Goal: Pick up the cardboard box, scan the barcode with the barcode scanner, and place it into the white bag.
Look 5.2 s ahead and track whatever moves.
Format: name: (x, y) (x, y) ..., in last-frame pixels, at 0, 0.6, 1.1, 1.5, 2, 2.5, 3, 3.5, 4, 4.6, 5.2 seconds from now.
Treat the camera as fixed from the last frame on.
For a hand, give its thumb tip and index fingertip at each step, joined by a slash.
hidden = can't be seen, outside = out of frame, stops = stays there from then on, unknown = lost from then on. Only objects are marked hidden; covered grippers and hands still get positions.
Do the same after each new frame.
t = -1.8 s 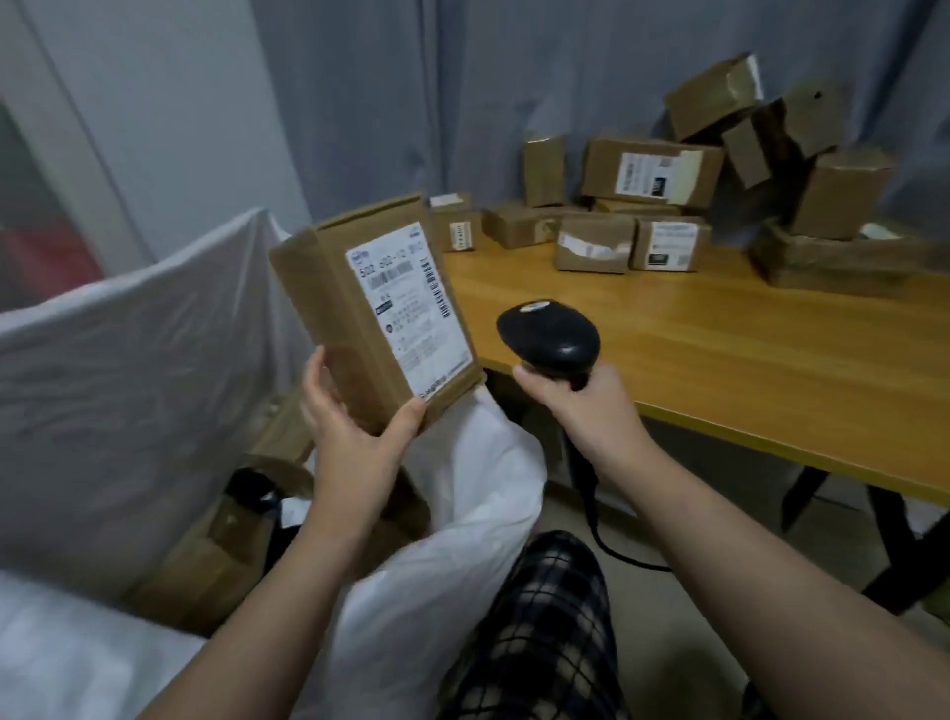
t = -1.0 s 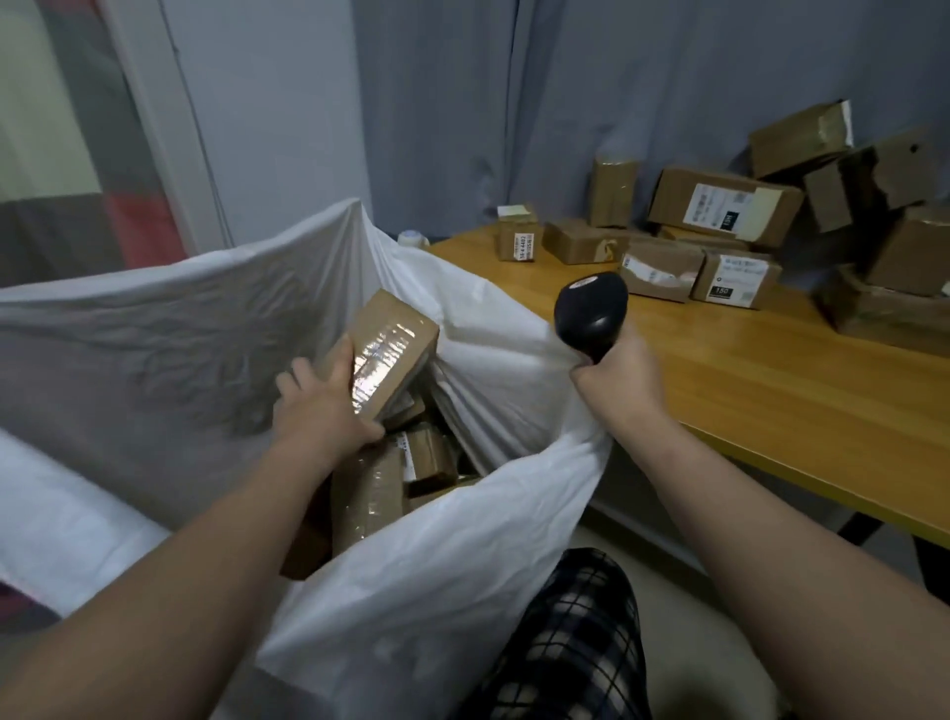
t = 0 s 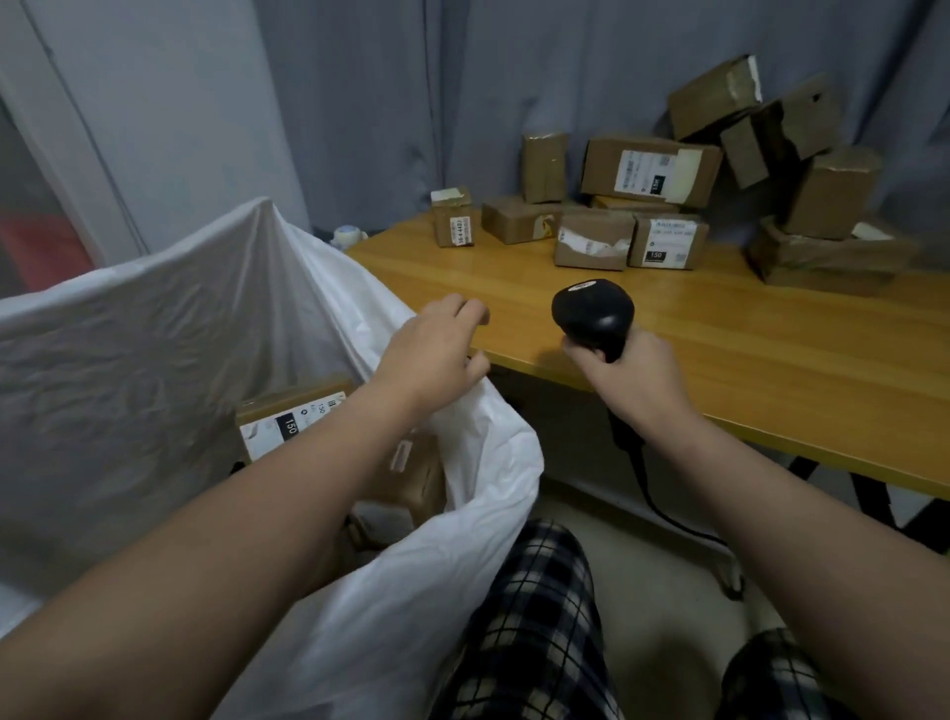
black barcode scanner: (597, 321) (762, 257) (700, 207) (709, 231) (792, 289) (799, 284) (734, 303) (775, 270) (810, 330) (817, 365) (802, 344)
small cardboard box with torn 15H label: (594, 239) (594, 239) (587, 243) (598, 254) (641, 312) (634, 308) (633, 331) (680, 307) (693, 330) (694, 323) (686, 316)
small cardboard box with purple print and 150 label: (668, 240) (668, 240) (660, 234) (669, 256) (735, 320) (772, 308) stops
left hand: (487, 340)/(488, 307) (620, 269)/(610, 245) (594, 210)/(562, 201) (602, 220)/(573, 212) (667, 281)/(602, 261) (612, 339)/(609, 253) (610, 301)/(595, 272) (671, 346)/(641, 293) (682, 342)/(643, 284) (696, 343)/(640, 290) (687, 334)/(628, 276)
right hand: (563, 340)/(586, 355) (716, 247)/(738, 254) (682, 198)/(685, 203) (688, 225)/(693, 231) (759, 282)/(761, 284) (757, 289)/(771, 276) (698, 302)/(708, 305) (731, 278)/(744, 267) (759, 335)/(774, 367) (784, 370)/(789, 409) (764, 356)/(777, 400)

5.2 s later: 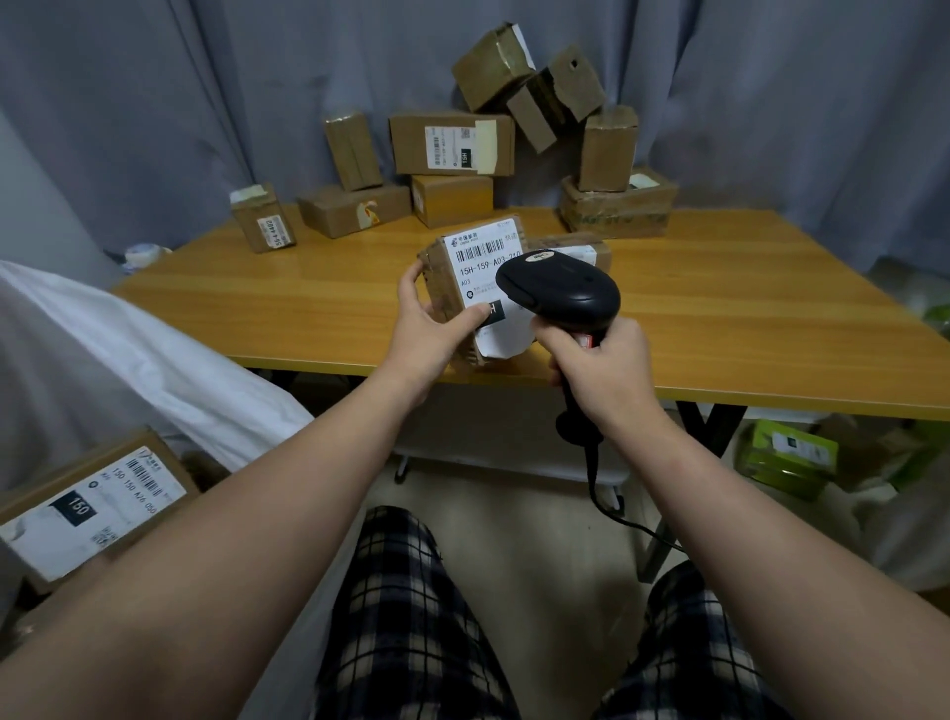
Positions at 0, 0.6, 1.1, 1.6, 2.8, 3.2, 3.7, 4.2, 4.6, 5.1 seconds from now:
black barcode scanner: (564, 303) (240, 357) (274, 406) (502, 325) (614, 341) (604, 381) (613, 394) (611, 386) (596, 370) (306, 377)
small cardboard box with torn 15H label: (479, 291) (123, 391) (216, 493) (177, 476) stops
small cardboard box with purple print and 150 label: (576, 254) (576, 254) (576, 254) (576, 254) (526, 299) (515, 302) (512, 303) (513, 302) (494, 299) (126, 413)
left hand: (484, 308)/(426, 259) (96, 426)/outside (224, 502)/(138, 423) (424, 352)/(393, 299) (512, 331)/(476, 265) (501, 338)/(464, 265) (498, 337)/(458, 267) (500, 337)/(458, 268) (484, 341)/(438, 264) (186, 478)/(42, 440)
right hand: (533, 321)/(559, 357) (207, 392)/(278, 412) (259, 428)/(280, 444) (478, 342)/(496, 364) (583, 361)/(600, 390) (571, 401)/(584, 418) (583, 411)/(590, 430) (580, 405)/(591, 427) (564, 386)/(574, 397) (277, 422)/(295, 395)

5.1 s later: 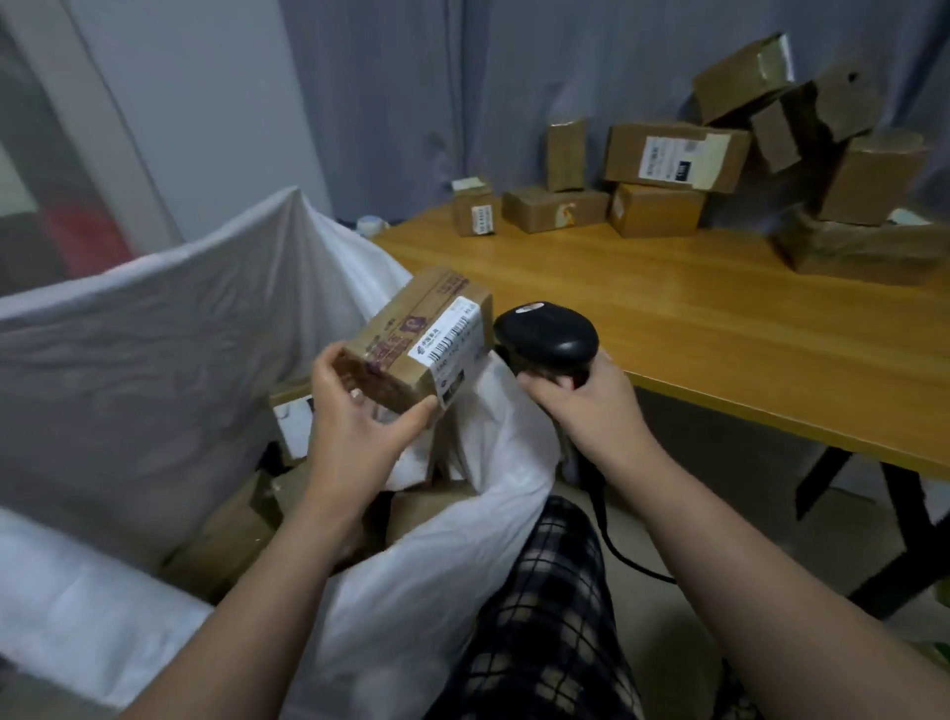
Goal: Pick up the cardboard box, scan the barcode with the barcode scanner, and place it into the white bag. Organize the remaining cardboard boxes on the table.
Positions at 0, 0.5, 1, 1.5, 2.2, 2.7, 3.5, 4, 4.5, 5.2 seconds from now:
black barcode scanner: (551, 346) (496, 324) (520, 320) (535, 342) (807, 337) (838, 387) hidden hidden hidden hidden
small cardboard box with purple print and 150 label: (419, 340) (240, 400) (389, 366) (381, 458) hidden hidden hidden hidden hidden hidden
small cardboard box with pale sticker on top: (473, 208) (473, 208) (473, 208) (473, 208) (473, 208) (473, 208) (473, 208) (478, 203) (502, 184) (510, 236)
flat cardboard box with orange logo: (555, 208) (555, 208) (555, 208) (555, 208) (555, 208) (555, 208) (555, 208) (555, 208) (555, 208) (554, 293)
plain taped cardboard box: (566, 154) (566, 154) (566, 154) (566, 154) (566, 154) (566, 154) (566, 154) (566, 154) (564, 150) (571, 179)
left hand: (440, 404)/(358, 346) (280, 429)/(191, 377) (397, 413)/(346, 333) (422, 380)/(377, 330) (724, 308)/(694, 276) (838, 279)/(797, 269) (630, 167)/(599, 168) (508, 183)/(477, 171) (504, 175)/(494, 154) (507, 213)/(508, 194)
right hand: (517, 378)/(536, 359) (457, 371)/(464, 361) (487, 376)/(496, 344) (505, 369)/(516, 363) (788, 306)/(805, 325) (846, 307)/(915, 294) (689, 183)/(709, 171) (564, 145)/(591, 126) (542, 112)/(580, 97) (559, 155)/(569, 125)

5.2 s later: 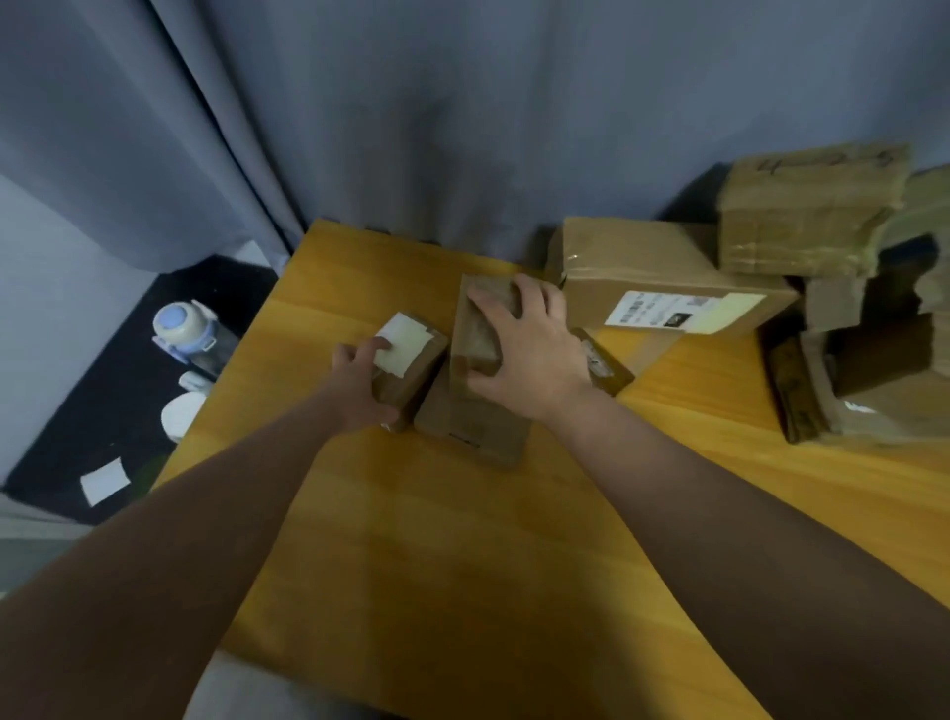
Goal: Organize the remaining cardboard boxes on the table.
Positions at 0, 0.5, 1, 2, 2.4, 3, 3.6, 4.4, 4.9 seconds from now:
small cardboard box with pale sticker on top: (404, 364) (544, 506) (556, 551) (541, 581) stops
flat cardboard box with orange logo: (478, 416) (652, 583) (741, 679) stops
plain taped cardboard box: (487, 334) (687, 519) (778, 544) (699, 632) stops
long cardboard box with white label and yellow note: (668, 279) (668, 279) (668, 279) (668, 279) (668, 279) (639, 356) (593, 519) (634, 450) (634, 450)
worn taped cardboard box with handwriting: (810, 211) (810, 211) (810, 211) (810, 211) (805, 186) (742, 250) (738, 448) (637, 473) (565, 567)
torn cardboard box with black tape and 010 label: (883, 282) (883, 282) (883, 282) (883, 282) (881, 248) (900, 309) (814, 523) (766, 495) (755, 570)
left hand: (395, 413)/(388, 344) (535, 596)/(518, 480) (521, 624)/(539, 520) (754, 292)/(729, 131) (761, 231)/(733, 160) (778, 291)/(714, 202) (753, 512)/(689, 401) (669, 471)/(603, 433) (593, 560)/(526, 502)
right hand: (466, 370)/(474, 281) (699, 618)/(711, 475) (848, 657)/(917, 517) (934, 244)/(862, 310) (933, 201)/outside (934, 309)/outside (857, 580)/(912, 473) (806, 516)/(794, 447) (804, 540)/(781, 495)

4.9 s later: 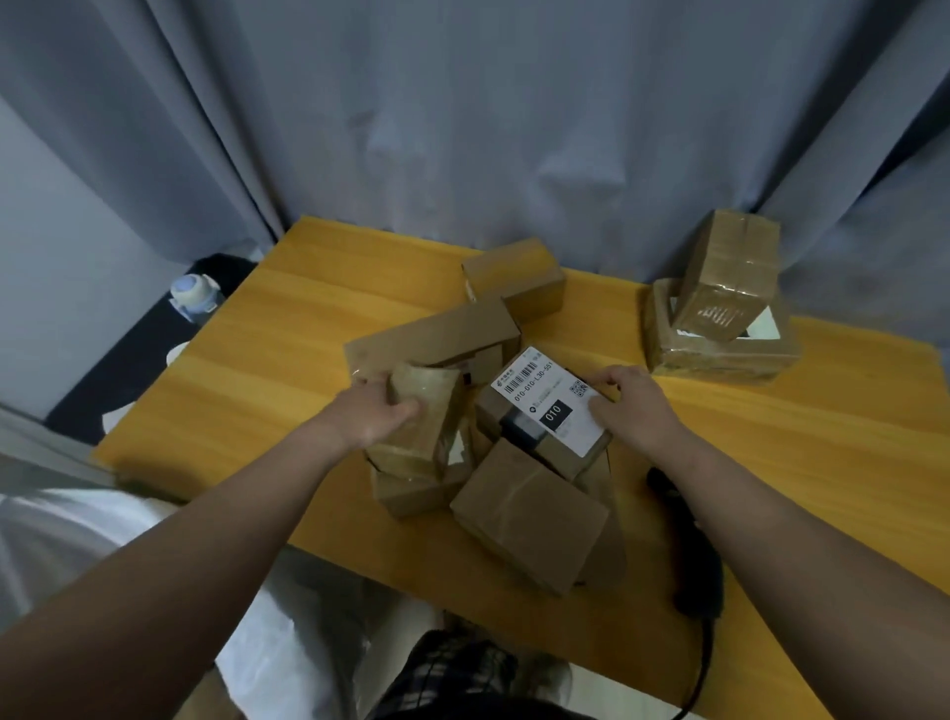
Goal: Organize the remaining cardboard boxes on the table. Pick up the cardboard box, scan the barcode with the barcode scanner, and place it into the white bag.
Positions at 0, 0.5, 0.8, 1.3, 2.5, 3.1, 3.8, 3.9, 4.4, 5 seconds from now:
black barcode scanner: (687, 534) (687, 534) (687, 534) (687, 534) (687, 534) (686, 522) outside outside outside outside
small yellow-brown cardboard box: (514, 279) (532, 254) (547, 277) (582, 345) (582, 345) (582, 345) hidden hidden hidden hidden
taped cardboard box with 502 label: (727, 275) (727, 275) (724, 259) (690, 320) (705, 409) (670, 404) (653, 669) outside outside (415, 678)
wide taped cardboard box with green writing: (720, 337) (720, 337) (720, 337) (729, 322) (736, 443) stops
left hand: (423, 397)/(393, 373) (538, 279)/(510, 237) (549, 307)/(552, 249) (685, 259)/(640, 281) (747, 414)/(661, 347) (641, 423)/(593, 350) (585, 695)/(626, 604) outside/(581, 682) outside/(497, 617) outside/(346, 629)
right hand: (591, 398)/(588, 376) (626, 301)/(657, 270) (672, 275)/(752, 223) (754, 274)/(780, 279) (754, 444)/(745, 417) (670, 545)/(696, 546) outside outside/(796, 718) outside outside

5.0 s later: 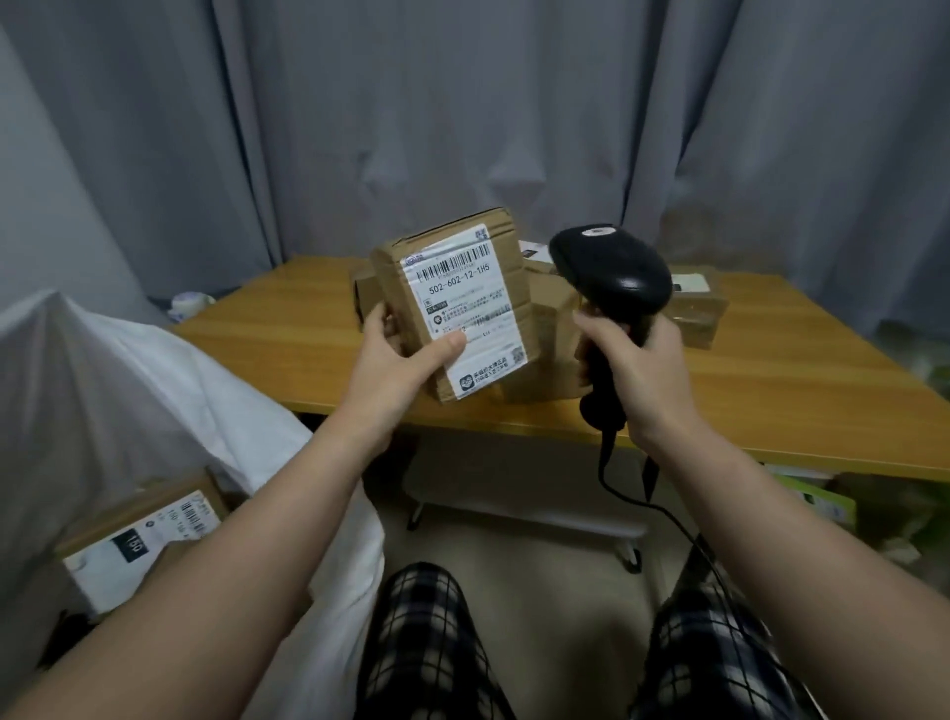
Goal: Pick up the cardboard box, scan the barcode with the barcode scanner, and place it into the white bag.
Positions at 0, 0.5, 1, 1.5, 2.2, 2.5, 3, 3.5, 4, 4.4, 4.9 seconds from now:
black barcode scanner: (615, 297) (489, 377) (492, 387) (496, 394) (448, 407) (327, 435) (322, 458) (145, 530) (364, 380) (585, 316) (621, 324)
plain taped cardboard box: (546, 338) (546, 338) (546, 338) (546, 338) (546, 338) (546, 338) (546, 338) (546, 338) (546, 338) (546, 338) (521, 284)
taped cardboard box with 502 label: (457, 304) (379, 361) (379, 366) (380, 368) (334, 390) (162, 477) (47, 548) outside outside hidden hidden
left hand: (460, 333)/(396, 292) (400, 373)/(352, 341) (400, 376)/(353, 349) (401, 378)/(354, 354) (366, 413)/(308, 378) (184, 509)/(129, 494) (130, 584)/outside (73, 650)/outside (310, 428)/(279, 395) (489, 346)/(503, 263) (482, 354)/(495, 272)
right hand: (574, 317)/(576, 326) (459, 407)/(470, 422) (461, 415)/(466, 433) (469, 424)/(473, 449) (419, 443)/(432, 461) (304, 482)/(316, 461) (317, 504)/(334, 469) (118, 588)/(144, 551) (339, 416)/(352, 395) (554, 347)/(570, 335) (575, 349)/(596, 336)

